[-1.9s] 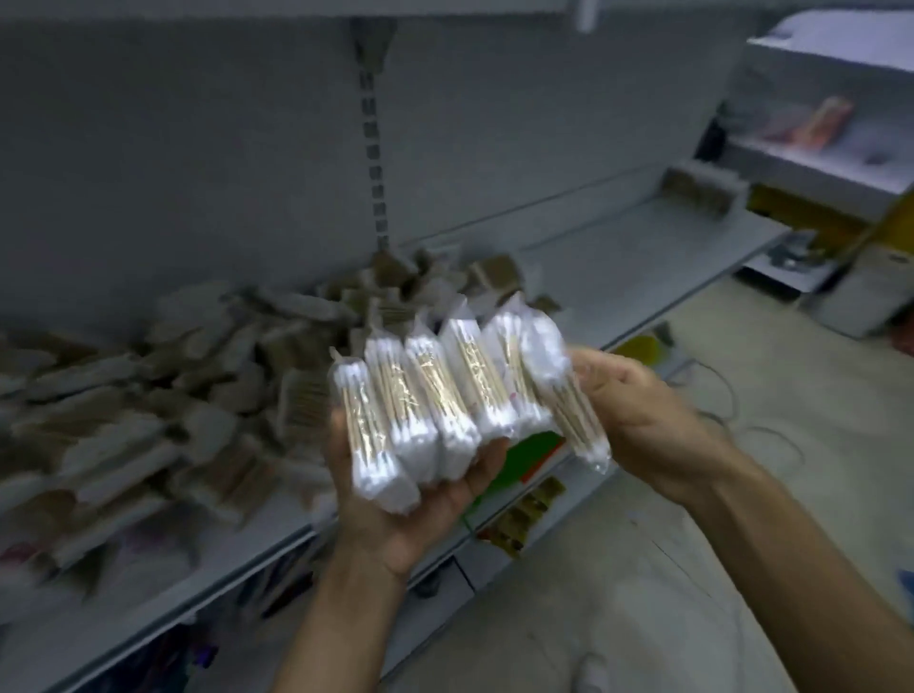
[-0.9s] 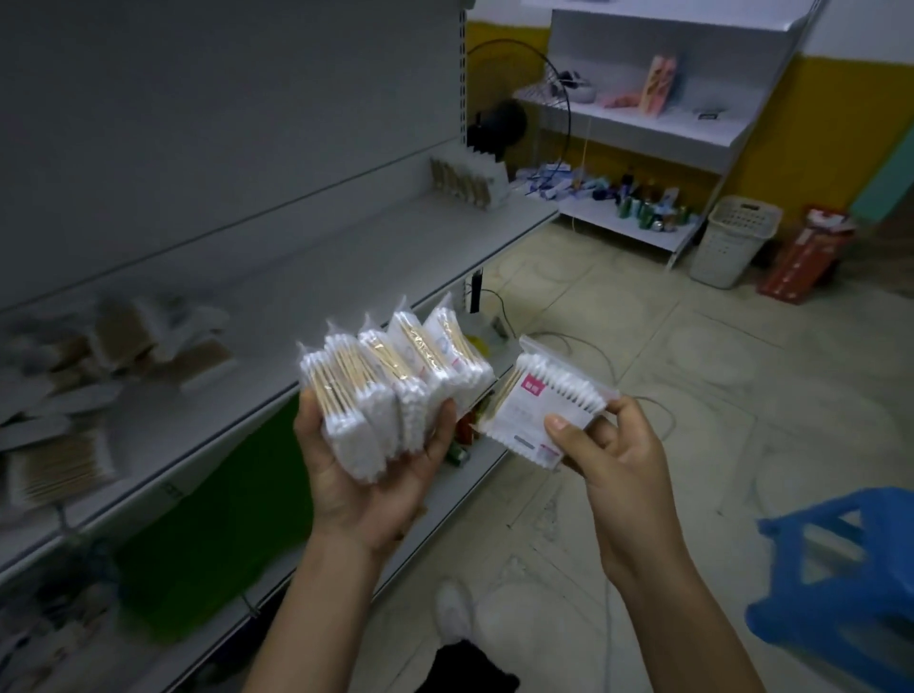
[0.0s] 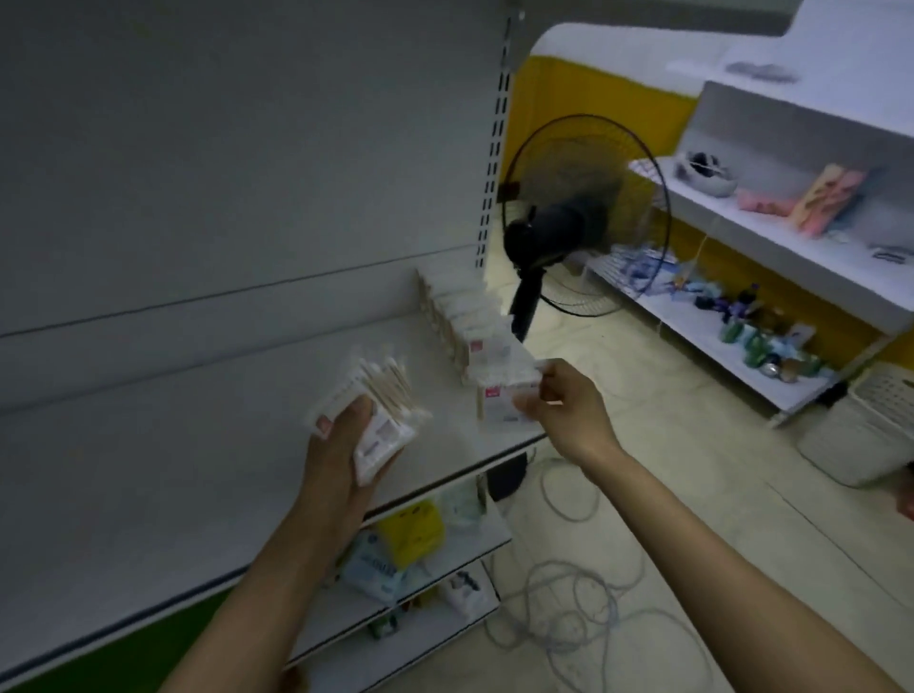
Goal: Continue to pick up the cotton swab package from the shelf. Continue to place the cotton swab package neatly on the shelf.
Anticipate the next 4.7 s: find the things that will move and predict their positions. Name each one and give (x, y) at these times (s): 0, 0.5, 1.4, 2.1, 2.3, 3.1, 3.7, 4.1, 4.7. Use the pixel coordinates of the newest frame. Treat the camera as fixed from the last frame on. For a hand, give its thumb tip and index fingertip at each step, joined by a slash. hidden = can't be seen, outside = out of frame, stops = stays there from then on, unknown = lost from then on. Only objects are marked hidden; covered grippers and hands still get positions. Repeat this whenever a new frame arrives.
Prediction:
bunch of cotton swab packs: (371, 414) (403, 410) (386, 455) (402, 400) (404, 401) (399, 395) (396, 401) (374, 397) (367, 391)
cotton swab pack: (508, 394) (493, 366) (507, 352) (507, 352) hidden hidden hidden hidden hidden
cotton swab pack: hidden hidden (467, 404) (514, 384) (511, 379) (503, 376) stops
cotton swab pack: hidden hidden hidden hidden hidden hidden (434, 365) (396, 282) (397, 295)
left hand: (383, 410)/(387, 395) (435, 413)/(391, 397) (323, 484)/(360, 454) (430, 393)/(401, 378) (432, 399)/(401, 377) (402, 395)/(393, 377) (395, 401)/(394, 378) (372, 385)/(370, 359) (361, 385)/(359, 361)
right hand: (519, 399)/(524, 386) (503, 365)/(511, 328) (477, 380)/(458, 395) (526, 387)/(533, 377) (521, 380)/(530, 366) (505, 388)/(502, 378) (423, 344)/(419, 331) (409, 264)/(410, 259) (413, 268)/(413, 262)

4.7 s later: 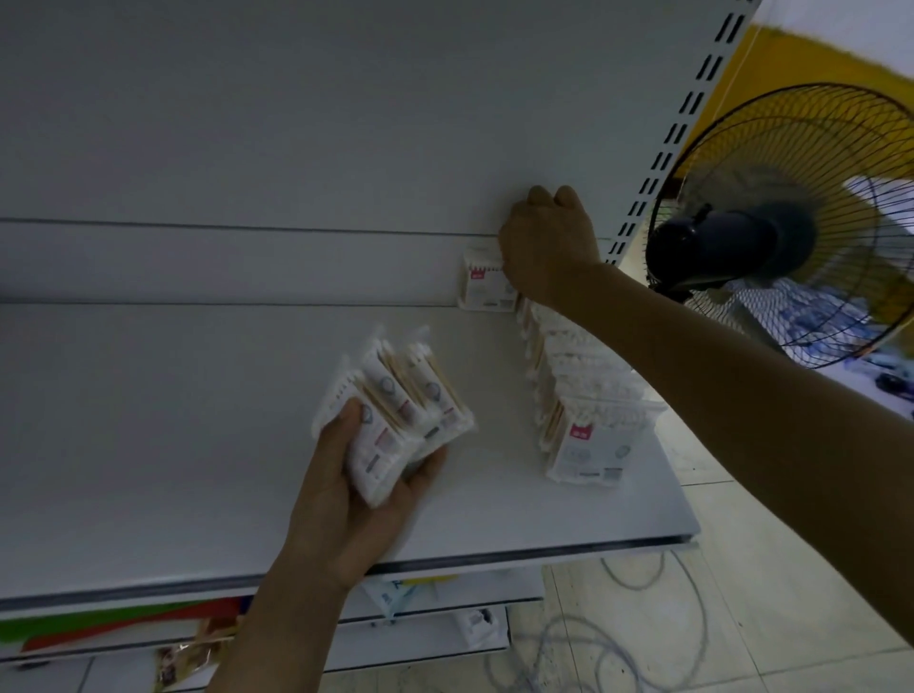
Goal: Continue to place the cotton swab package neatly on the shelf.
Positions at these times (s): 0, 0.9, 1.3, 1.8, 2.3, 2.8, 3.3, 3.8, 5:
bunch of cotton swab packs: (390, 414) (384, 415) (386, 417) (389, 420) (378, 436) (379, 439) (446, 457) (493, 298) (508, 334)
cotton swab pack: hidden (464, 320) (492, 283) (484, 291) hidden hidden hidden hidden hidden
cotton swab pack: hidden hidden hidden hidden (458, 327) (487, 300) (482, 307) hidden hidden
left hand: (373, 412)/(400, 363) (380, 424)/(401, 375) (374, 430)/(392, 384) (378, 434)/(402, 380) (382, 432)/(401, 379) (383, 441)/(399, 396) (489, 463)/(469, 428) (504, 452)/(426, 371) (499, 456)/(447, 385)
right hand: (518, 251)/(521, 244) (466, 279)/(459, 274) (514, 257)/(501, 266) (493, 253)/(478, 227) (455, 304)/(452, 284) (496, 275)/(500, 271) (419, 436)/(423, 413) (511, 272)/(506, 268) (526, 323)/(531, 205)

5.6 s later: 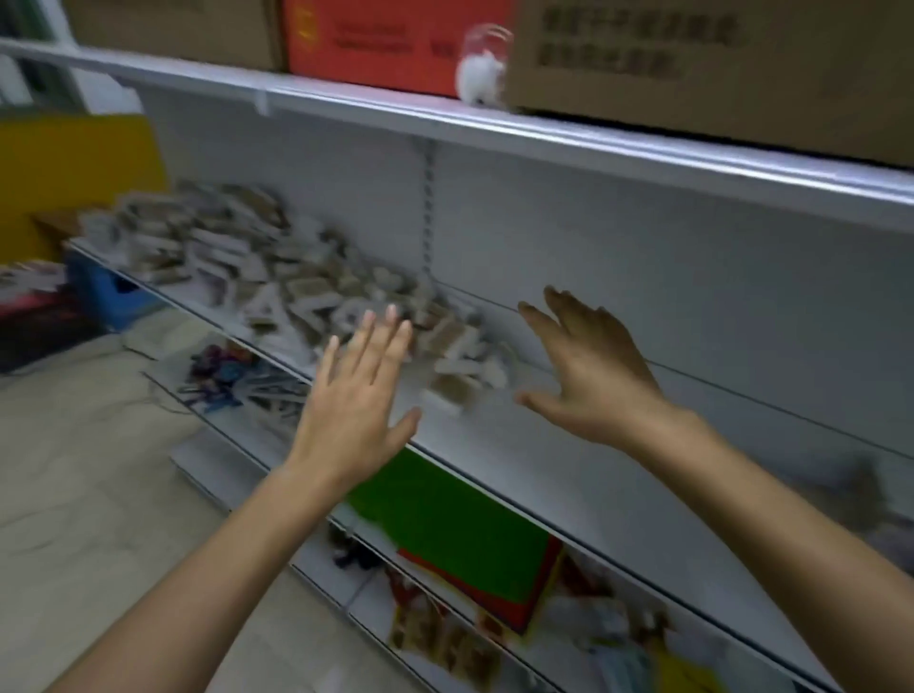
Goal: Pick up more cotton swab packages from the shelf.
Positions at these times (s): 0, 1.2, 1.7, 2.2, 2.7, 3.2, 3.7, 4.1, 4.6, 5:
bunch of cotton swab packs: hidden hidden hidden (107, 170) (76, 177) (96, 208) (72, 188) (4, 164) (1, 201) (35, 176)
cotton swab pack: hidden hidden (162, 155) (214, 182) (154, 167) hidden hidden hidden hidden hidden
cotton swab pack: hidden hidden hidden hidden hidden hidden (199, 198) (109, 188) (45, 207) hidden
cotton swab pack: hidden hidden hidden hidden hidden (153, 207) (153, 207) (153, 207) (153, 207) (169, 218)
left hand: (420, 405)/(400, 322) (119, 215)/(112, 193) (141, 182)/(144, 158) (109, 171)/(123, 166) (71, 177)/(91, 172) (94, 198)/(121, 202) (47, 162)/(109, 185) outside/(39, 170) outside/(35, 201) (9, 158)/(72, 177)
right hand: (510, 386)/(523, 294) (225, 208)/(244, 202) (252, 188)/(267, 177) (199, 181)/(215, 176) (149, 156)/(153, 152) (143, 184)/(132, 186) (198, 195)/(208, 195) (131, 173)/(115, 171) (70, 200)/(65, 213) (168, 207)/(192, 189)

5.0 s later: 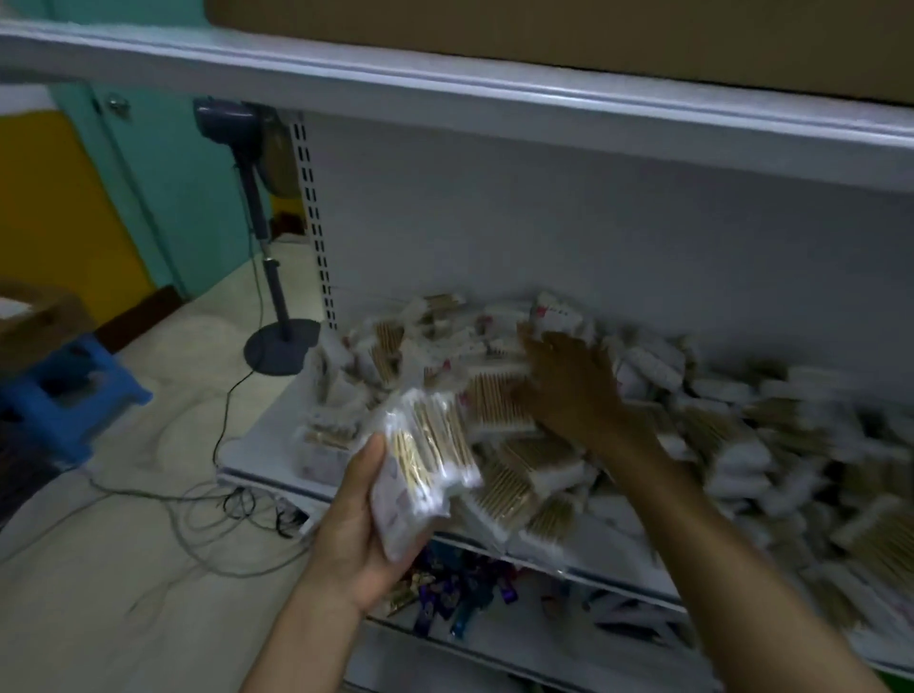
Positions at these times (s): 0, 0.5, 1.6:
bunch of cotton swab packs: (421, 464) (395, 421) (198, 531)
cotton swab pack: (498, 397) (529, 405) hidden
cotton swab pack: (326, 450) (326, 450) (343, 441)
left hand: (400, 461)/(442, 415) (350, 390)/(445, 372) (127, 558)/(224, 472)
right hand: (512, 383)/(524, 330) (551, 419)/(541, 399) (305, 456)/(308, 430)

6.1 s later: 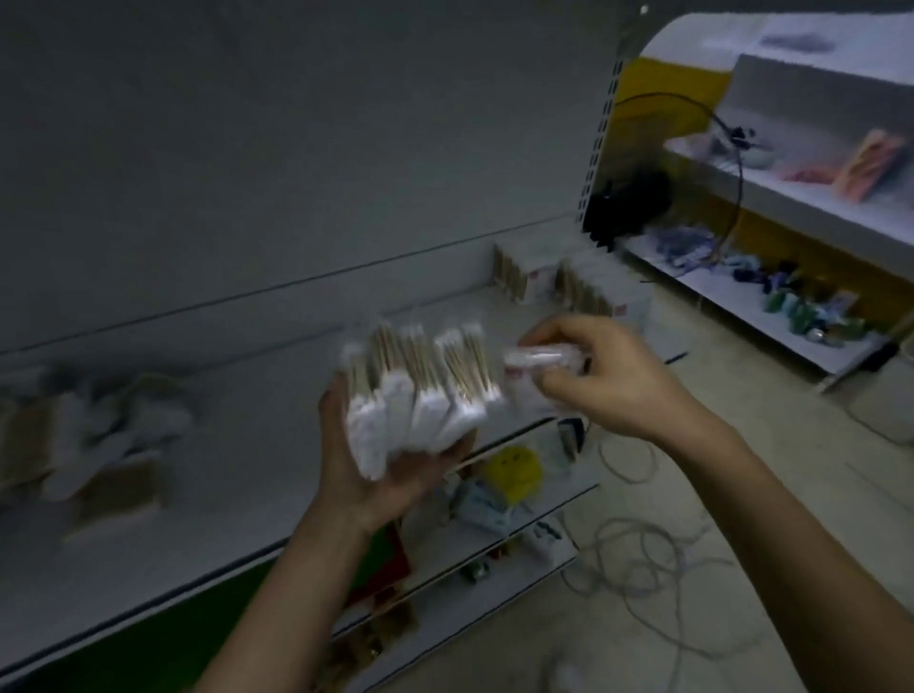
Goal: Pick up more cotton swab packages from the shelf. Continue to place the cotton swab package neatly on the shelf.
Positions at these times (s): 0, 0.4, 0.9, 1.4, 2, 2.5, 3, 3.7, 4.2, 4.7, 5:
bunch of cotton swab packs: (417, 393) (454, 404) (448, 413) (511, 356) (578, 343) (547, 318) (542, 324) (540, 328) (537, 334) (547, 297) (561, 287)
cotton swab pack: (543, 372) (563, 265) (539, 280) (547, 288) (547, 288) (547, 288) hidden hidden hidden hidden hidden
cotton swab pack: hidden hidden hidden hidden hidden (574, 238) (554, 285) hidden hidden hidden hidden
cotton swab pack: hidden hidden hidden hidden hidden hidden hidden (570, 291) (575, 281) (592, 289) (592, 289)
left hand: (381, 387)/(404, 411) (412, 394)/(452, 377) (395, 430)/(444, 398) (475, 344)/(498, 336) (556, 332)/(556, 328) (547, 306)/(524, 299) (538, 312)/(525, 305) (535, 313)/(522, 303) (530, 318)/(516, 308) (539, 283)/(530, 278) (556, 274)/(540, 269)
right hand: (534, 370)/(518, 344) (567, 260)/(569, 239) (553, 274)/(547, 264) (571, 245)/(565, 231) (581, 274)/(562, 270) (577, 233)/(573, 220) (556, 276)/(560, 266) (553, 271)/(547, 271) (574, 275)/(575, 272) (574, 283)/(562, 269) (617, 306)/(605, 271)

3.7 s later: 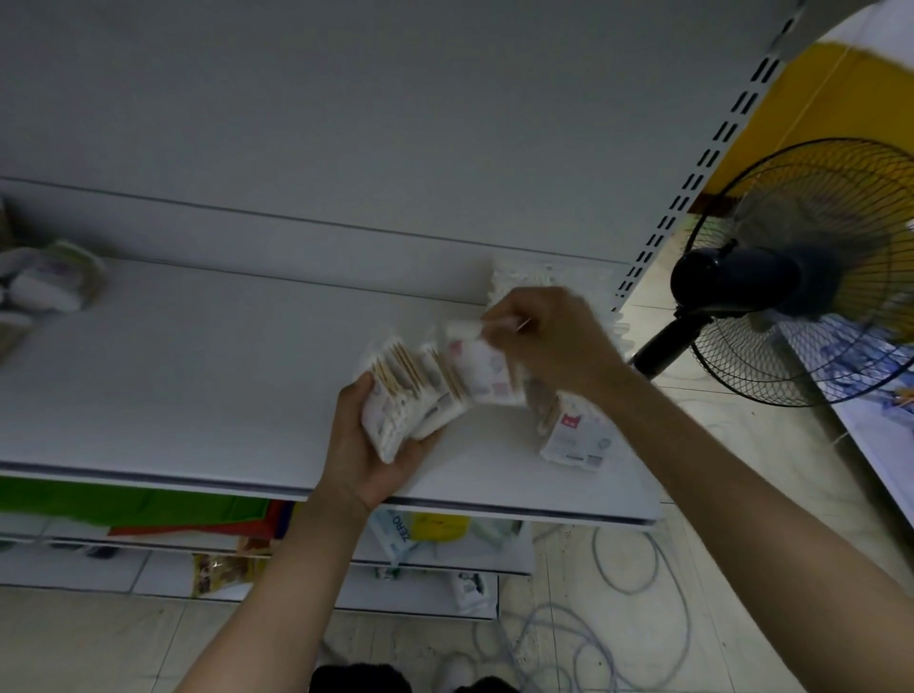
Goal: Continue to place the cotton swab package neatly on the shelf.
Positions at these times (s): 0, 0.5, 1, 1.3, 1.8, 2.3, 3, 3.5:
bunch of cotton swab packs: (410, 393) (403, 398) (442, 360) (469, 355) (461, 363) (417, 384) (408, 402) (413, 419)
cotton swab pack: (484, 366) (506, 355) (524, 377) (524, 377) (524, 377) (524, 377) hidden hidden
cotton swab pack: hidden hidden hidden hidden hidden (549, 332) (511, 390) hidden
left hand: (388, 374)/(427, 349) (379, 377)/(417, 351) (416, 338)/(451, 324) (446, 337)/(472, 318) (438, 343)/(462, 322) (413, 364)/(426, 368) (408, 394)/(414, 371) (435, 416)/(418, 379)
right hand: (488, 329)/(482, 325) (522, 347)/(526, 344) (531, 355)/(532, 330) (560, 416)/(592, 360) (564, 409)/(594, 352) (556, 320)/(581, 303) (524, 395)/(537, 372) (560, 368)/(553, 348)

